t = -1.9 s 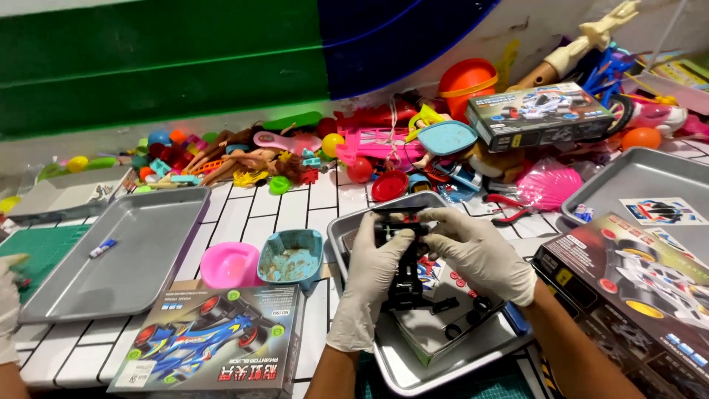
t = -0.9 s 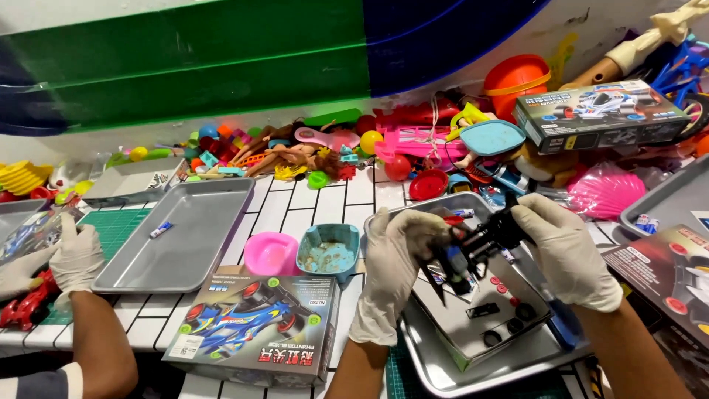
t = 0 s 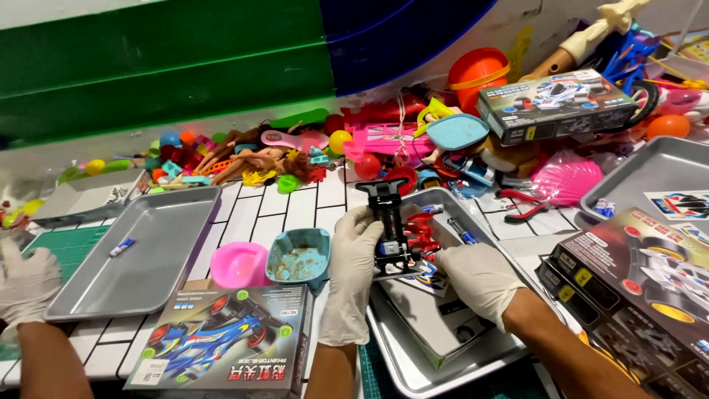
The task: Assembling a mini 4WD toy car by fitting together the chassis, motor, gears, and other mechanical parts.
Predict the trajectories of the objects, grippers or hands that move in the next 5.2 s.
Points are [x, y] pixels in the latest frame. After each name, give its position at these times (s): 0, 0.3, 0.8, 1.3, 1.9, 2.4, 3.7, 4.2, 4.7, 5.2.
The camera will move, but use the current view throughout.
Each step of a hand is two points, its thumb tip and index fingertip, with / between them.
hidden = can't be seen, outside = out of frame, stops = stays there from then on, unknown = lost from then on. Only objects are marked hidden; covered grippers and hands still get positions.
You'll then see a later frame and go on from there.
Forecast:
black toy car chassis: [390, 228] [408, 238] [439, 262] [438, 261] [432, 259] [373, 236] [352, 229] [359, 229] stops
left hand: [382, 223]/[374, 206] [399, 236]/[390, 210] [434, 254]/[431, 224] [435, 253]/[431, 224] [421, 236]/[416, 221] [350, 218]/[351, 214] [330, 215]/[327, 211] [336, 215]/[334, 212] [343, 215]/[342, 210] [337, 214]/[335, 211]
right hand: [448, 269]/[444, 263] [463, 223]/[455, 217] [447, 231]/[439, 227] [451, 228]/[440, 228] [448, 232]/[430, 236] [451, 259]/[452, 256] [456, 312]/[461, 322] [475, 312]/[471, 314] [475, 316]/[479, 309] [440, 296]/[440, 278]

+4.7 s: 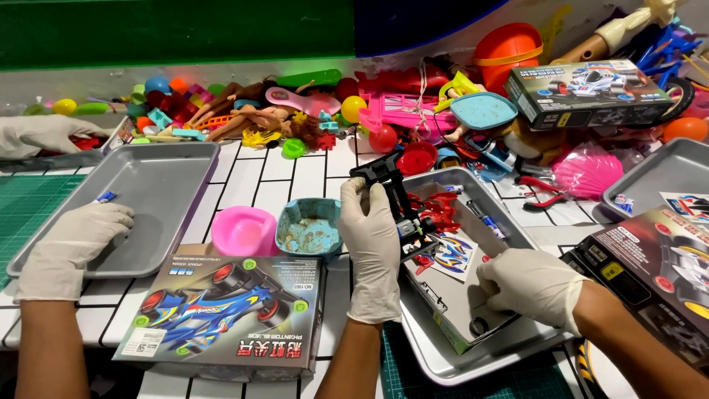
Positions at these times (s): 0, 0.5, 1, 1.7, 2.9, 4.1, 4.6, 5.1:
black toy car chassis: [397, 206] [392, 205] [380, 198] [381, 198] [409, 209] [391, 207] [383, 203] [377, 202]
red toy car body shell: [436, 211] [436, 211] [430, 211] [440, 213] [450, 237] [450, 237] [448, 243] [495, 206]
open cardboard parts box: [456, 279] [456, 279] [456, 279] [456, 279] [463, 270] [461, 274] [467, 269] [467, 269]
left hand: [375, 187]/[372, 182] [368, 186]/[365, 182] [358, 183]/[354, 180] [358, 184]/[355, 181] [385, 191]/[382, 186] [369, 189]/[363, 184] [360, 184]/[355, 179] [351, 184]/[348, 180]
right hand: [500, 303]/[504, 296] [461, 281]/[461, 262] [444, 231]/[432, 197] [444, 239]/[456, 211] [497, 329]/[486, 334] [499, 335]/[489, 301] [468, 269]/[455, 256] [509, 239]/[504, 222]

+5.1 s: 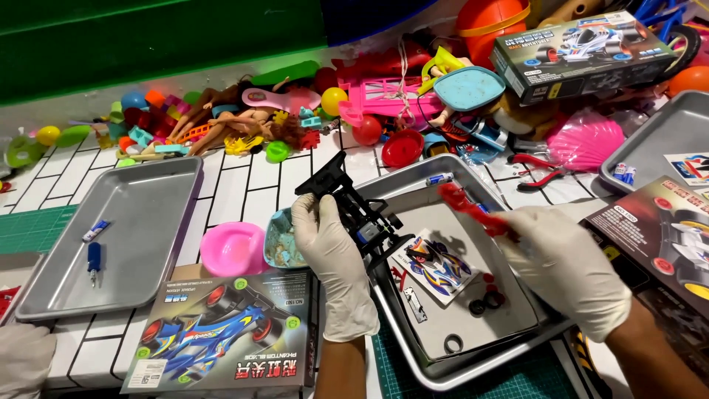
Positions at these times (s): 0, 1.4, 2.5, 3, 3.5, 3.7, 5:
black toy car chassis: [354, 213] [361, 211] [412, 228] [434, 247] [434, 246] [435, 249] [434, 241]
red toy car body shell: [474, 211] [484, 255] stops
colourful sticker sheet: [436, 267] [422, 236] hidden hidden hidden hidden hidden
left hand: [325, 198]/[323, 193] [335, 195]/[333, 194] [396, 200]/[392, 194] [423, 216]/[421, 209] [423, 218]/[421, 210] [423, 218]/[421, 212] [420, 213]/[416, 204]
right hand: [496, 237]/[490, 219] [455, 257]/[455, 250] [469, 232]/[463, 226] [444, 222]/[439, 214] [448, 221]/[441, 215] [438, 222]/[428, 218] [453, 212]/[447, 188]

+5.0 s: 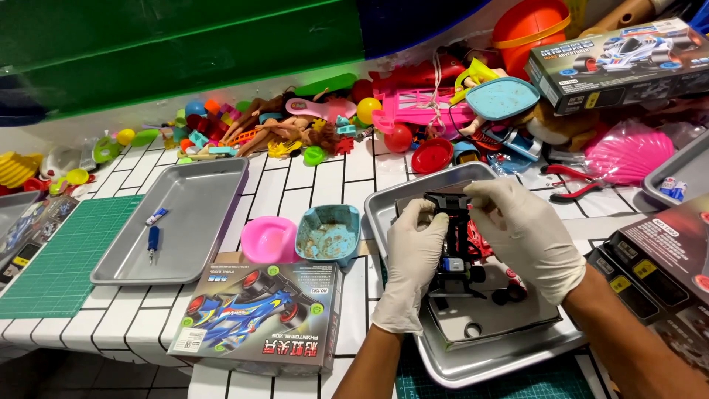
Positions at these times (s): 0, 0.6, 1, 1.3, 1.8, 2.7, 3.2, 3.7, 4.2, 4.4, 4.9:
black toy car chassis: [454, 244] [460, 245] [461, 244] [463, 245] [463, 244] [460, 241] [460, 244] [460, 244] [467, 234] [456, 227] [424, 219]
left hand: [442, 215]/[439, 207] [458, 213]/[451, 205] [456, 211]/[448, 204] [457, 214]/[452, 206] [454, 213]/[451, 205] [452, 210]/[448, 203] [453, 214]/[449, 207] [455, 214]/[451, 207] [459, 228]/[458, 205] [450, 220]/[446, 197] [407, 197]/[404, 195]
right hand: [475, 217]/[469, 192] [452, 214]/[460, 173] [457, 211]/[462, 175] [454, 210]/[460, 175] [450, 219]/[457, 180] [455, 221]/[458, 179] [454, 220]/[460, 186] [455, 218]/[462, 187] [464, 209]/[471, 177] [472, 209]/[484, 173] [470, 226]/[469, 209]

